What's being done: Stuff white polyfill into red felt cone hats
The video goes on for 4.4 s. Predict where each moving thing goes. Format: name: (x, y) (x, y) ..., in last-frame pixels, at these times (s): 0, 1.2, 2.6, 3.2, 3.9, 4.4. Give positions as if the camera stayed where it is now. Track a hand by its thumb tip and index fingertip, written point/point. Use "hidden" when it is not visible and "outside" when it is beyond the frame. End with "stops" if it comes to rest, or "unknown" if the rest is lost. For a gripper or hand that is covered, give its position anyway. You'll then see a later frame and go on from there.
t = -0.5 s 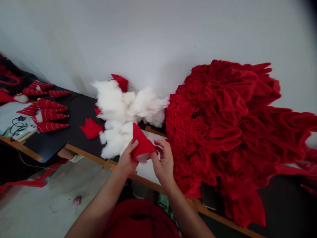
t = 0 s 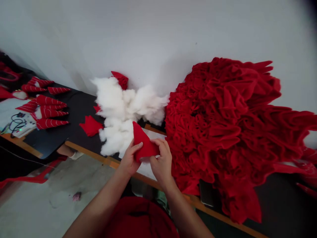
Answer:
red felt cone hat: (143, 143) (147, 136) (145, 139) (146, 140) (149, 142) (149, 142)
left hand: (143, 143)/(142, 137) (142, 148)/(144, 140) (136, 131)/(144, 130) (139, 134)/(145, 128) (143, 137)/(147, 130) (147, 138)/(148, 129)
right hand: (154, 154)/(150, 142) (155, 149)/(151, 142) (150, 159)/(150, 146) (160, 155)/(157, 146) (155, 156)/(151, 141) (154, 158)/(150, 140)

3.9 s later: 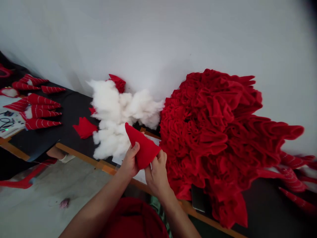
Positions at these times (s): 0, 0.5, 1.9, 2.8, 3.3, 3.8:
red felt cone hat: (143, 147) (143, 147) (141, 145) (143, 144) (170, 152) (238, 187)
left hand: (137, 141)/(141, 134) (141, 143)/(142, 134) (138, 138)/(141, 139) (140, 138)/(145, 139) (176, 155)/(169, 140) (256, 204)/(233, 173)
right hand: (148, 160)/(144, 146) (147, 162)/(144, 145) (155, 159)/(149, 152) (154, 157)/(151, 149) (190, 163)/(182, 154) outside/(291, 227)

